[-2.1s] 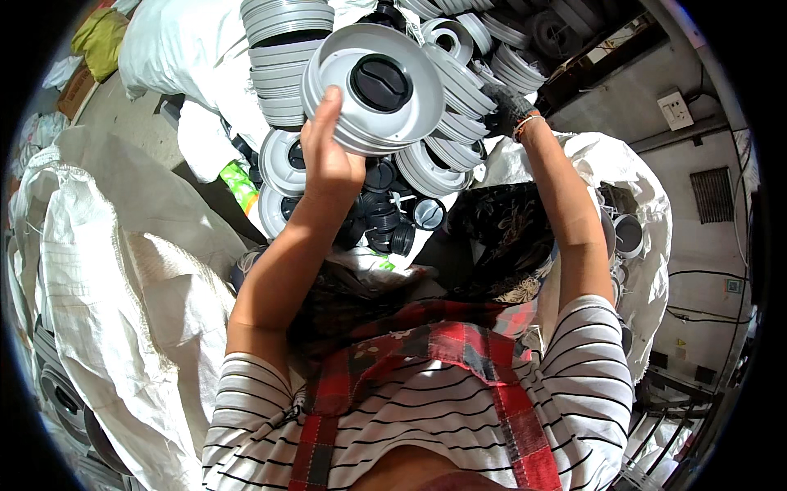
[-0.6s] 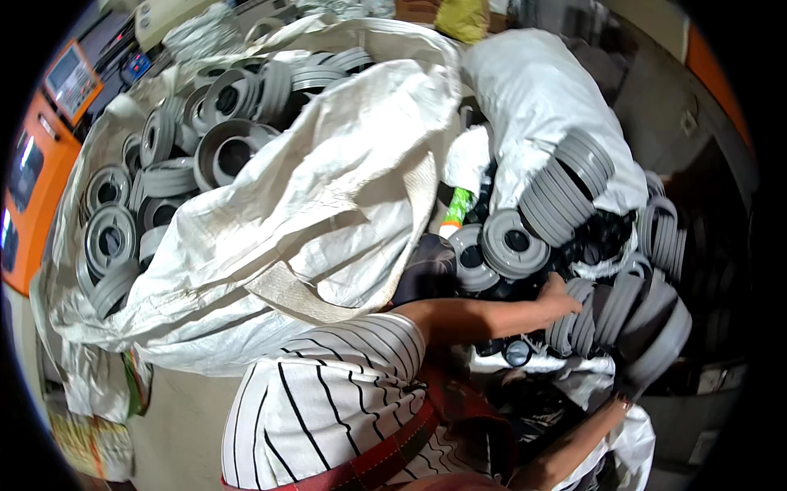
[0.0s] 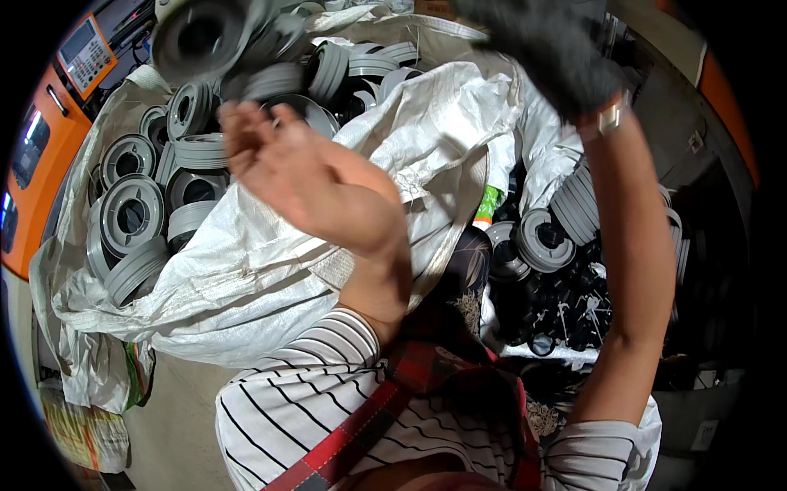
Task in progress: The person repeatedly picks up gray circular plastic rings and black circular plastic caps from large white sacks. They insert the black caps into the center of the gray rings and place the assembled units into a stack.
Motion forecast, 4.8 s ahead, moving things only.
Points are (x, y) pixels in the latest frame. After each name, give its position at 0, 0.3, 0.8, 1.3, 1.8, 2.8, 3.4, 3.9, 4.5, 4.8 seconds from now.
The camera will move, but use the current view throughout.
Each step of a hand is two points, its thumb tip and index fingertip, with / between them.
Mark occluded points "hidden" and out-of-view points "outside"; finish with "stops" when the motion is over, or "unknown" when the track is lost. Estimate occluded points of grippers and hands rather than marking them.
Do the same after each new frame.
tall stack of gray lids: (575, 203) (575, 203) (575, 203) (597, 195) (597, 204) (625, 216) (345, 14) hidden hidden hidden
gray lid with black cap: (546, 239) (546, 239) (546, 239) (546, 239) (560, 261) (611, 213) hidden hidden hidden hidden
gray lid with black cap: (507, 250) (507, 250) (507, 250) (507, 257) (518, 274) hidden hidden hidden hidden hidden
left hand: (298, 120)/(243, 109) (487, 116)/(480, 88) (526, 191)/(524, 193) (530, 211)/(518, 229) (544, 235)/(529, 243) (599, 228)/(594, 193) outside/(216, 8) outside outside (662, 150)/(649, 135)
right hand: (505, 73)/(489, 44) (615, 217)/(611, 217) (603, 270)/(607, 256) (614, 171)/(642, 153) (612, 194)/(633, 180) (664, 230)/(671, 230) outside (426, 125)/(411, 110) (476, 159)/(474, 148) (531, 283)/(529, 271)

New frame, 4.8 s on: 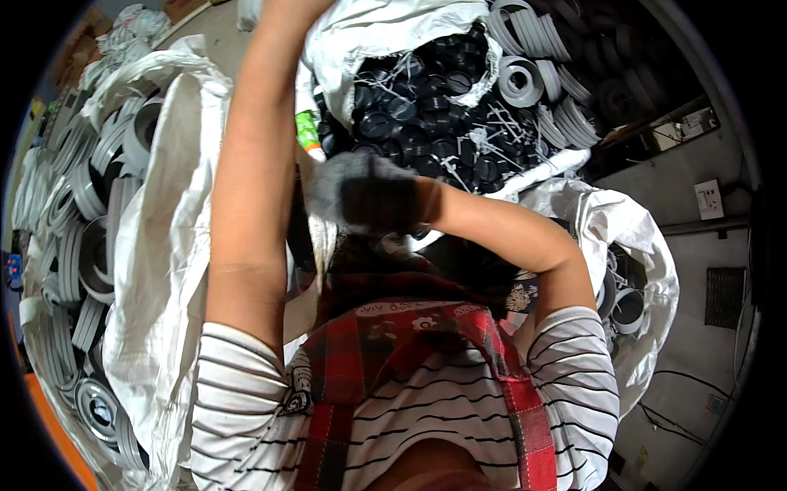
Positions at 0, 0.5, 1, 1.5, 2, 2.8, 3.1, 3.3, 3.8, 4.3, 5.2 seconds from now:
white sack of black caps: (381, 27) (377, 34) (365, 65) (347, 66) (369, 52) (381, 39) (369, 38) (372, 40) (376, 39) (374, 36) (380, 18)
left hand: outside (367, 68)/(359, 70) (356, 64)/(353, 65) (333, 58)/(336, 59) (339, 65)/(337, 81) (340, 60)/(335, 79) (343, 64)/(338, 78) (345, 70)/(345, 83) (377, 81)/(372, 89) (342, 60)/(328, 58) (302, 34)/(314, 23)
right hand: (347, 198)/(333, 190) (466, 171)/(471, 157) (433, 236)/(419, 240) (427, 231)/(411, 229) (425, 232)/(413, 227) (413, 106)/(415, 98) (380, 82)/(395, 79) (393, 83)/(400, 81) (442, 66)/(443, 62) (409, 80)/(412, 79) (436, 74)/(433, 66)

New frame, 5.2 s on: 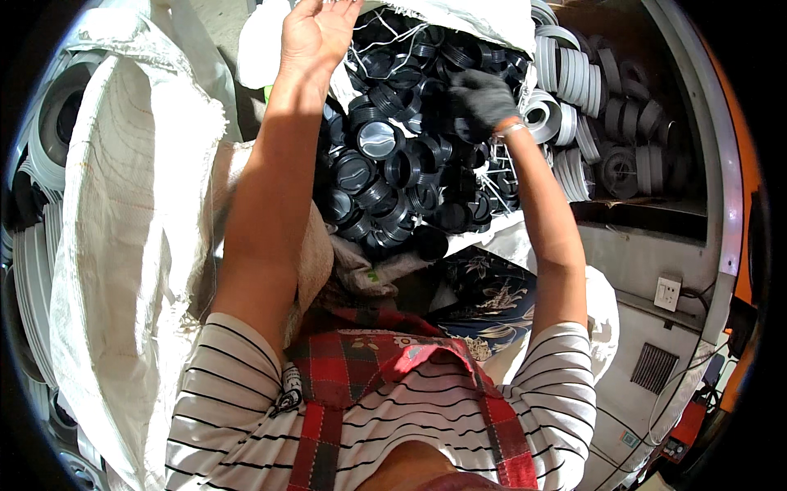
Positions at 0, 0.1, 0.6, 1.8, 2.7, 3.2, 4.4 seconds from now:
white sack of black caps: (455, 15) (457, 14) (459, 15) outside outside (519, 23) outside
left hand: outside outside outside (421, 89)/(424, 67) outside outside outside
right hand: (462, 89)/(461, 77) (434, 82)/(427, 60) (437, 76)/(437, 52) (461, 460)/(464, 463) (480, 228)/(486, 213) (456, 172)/(457, 162) (513, 91)/(517, 85)

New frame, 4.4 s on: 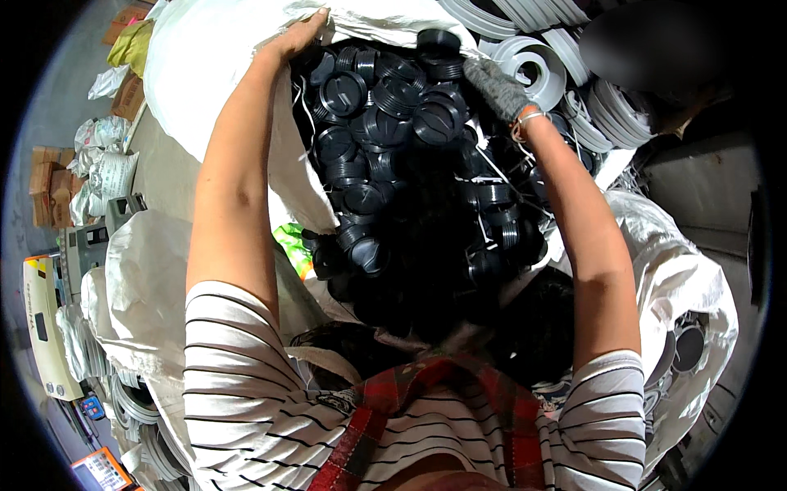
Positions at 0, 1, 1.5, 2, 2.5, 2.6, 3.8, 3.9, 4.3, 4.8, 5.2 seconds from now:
white sack of black caps: (228, 68) (229, 67) (219, 75) (218, 94) (272, 45) stops
gray plastic ring: hidden hidden hidden hidden hidden hidden hidden hidden hidden (515, 214) (549, 279)
left hand: (325, 13)/(322, 36) (305, 53)/(307, 58) (298, 53)/(325, 64) (256, 83)/(271, 82) (286, 117)/(284, 99) (289, 120)/(288, 102) (290, 128)/(293, 115) (291, 129)/(293, 117) (289, 129)/(292, 116) (286, 129)/(287, 121) (280, 135)/(281, 129)
right hand: (462, 76)/(468, 58) (389, 154)/(375, 107) (464, 154)/(456, 119) (496, 130)/(500, 108) (522, 91)/(531, 78) (526, 81)/(536, 66) unknown

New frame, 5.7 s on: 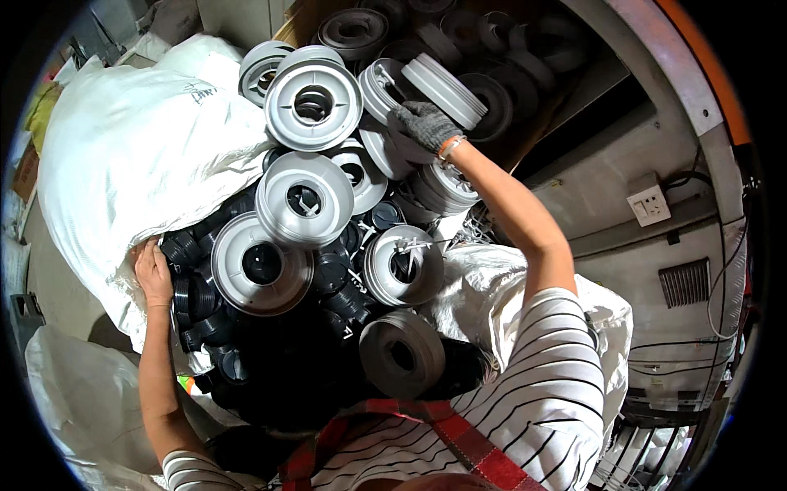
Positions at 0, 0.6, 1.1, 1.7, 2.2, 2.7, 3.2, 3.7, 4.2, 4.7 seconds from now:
gray plastic ring: (402, 354) (402, 354) (402, 354) (402, 354) (393, 324) (199, 428) (199, 449) (202, 440) (207, 426) (195, 424)
gray plastic ring: (443, 90) (385, 143) (385, 143) hidden hidden hidden hidden hidden hidden hidden
black plastic cap: hidden hidden hidden hidden hidden (350, 404) (330, 403) (309, 435) hidden hidden
left hand: (155, 247)/(156, 237) (151, 254)/(150, 247) (152, 252)/(151, 244) (166, 269)/(171, 258) (164, 366)/(169, 358) (176, 434)/(185, 414) (215, 454)/(190, 435) (208, 445)/(192, 426) (188, 436)/(193, 419) (182, 428)/(186, 408)
right hand: (397, 116)/(397, 109) (500, 59)/(504, 38) (495, 117)/(504, 104) (410, 216)/(420, 178) (423, 309)/(423, 281) (333, 394)/(337, 345) (329, 410)/(328, 375) (313, 418)/(296, 402) (617, 468)/(638, 445) outside

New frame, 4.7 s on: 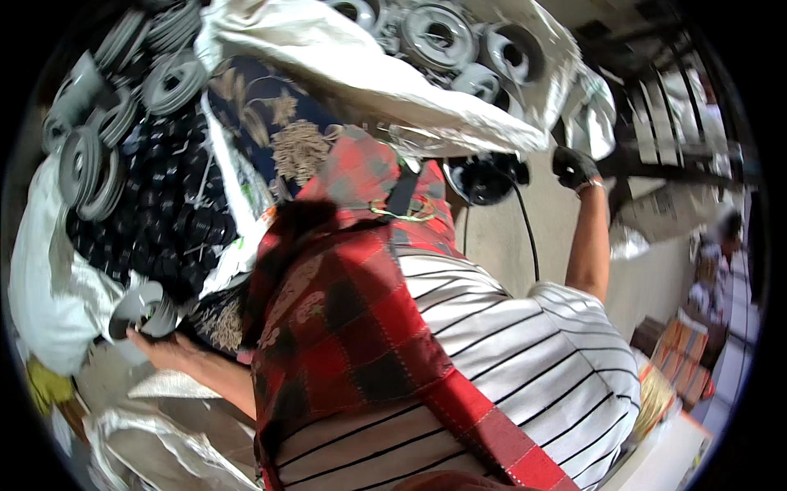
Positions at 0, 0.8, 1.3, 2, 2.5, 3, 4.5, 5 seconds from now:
gray plastic ring: (103, 190) (103, 190) (103, 190) (103, 190) (103, 190) (103, 190) (103, 190) (100, 170)
gray plastic ring: (79, 166) (79, 166) (79, 166) (79, 166) (81, 160) (106, 304) (116, 238) (123, 270)
gray plastic ring: (143, 314) (154, 280) (152, 264) (129, 256) (128, 270) (98, 286) stops
black plastic cap: hidden (170, 260) (170, 249) (147, 234) (143, 264) (122, 282) stops
black plastic cap: hidden hidden hidden hidden hidden (89, 226) (120, 226) (119, 273)
left hand: (130, 322)/(137, 311) (181, 278)/(183, 261) (170, 268)/(177, 257) (203, 269)/(178, 255) (191, 266)/(160, 260) (99, 301)/(99, 300) (129, 248)/(122, 241) (135, 253)/(117, 266)
right hand: (569, 161)/(572, 166) (202, 267)/(173, 252) (201, 255)/(175, 248) (161, 241)/(154, 234) (98, 148)/(90, 143) (94, 231)/(82, 234) (132, 233)/(111, 219) (121, 182)/(98, 166)

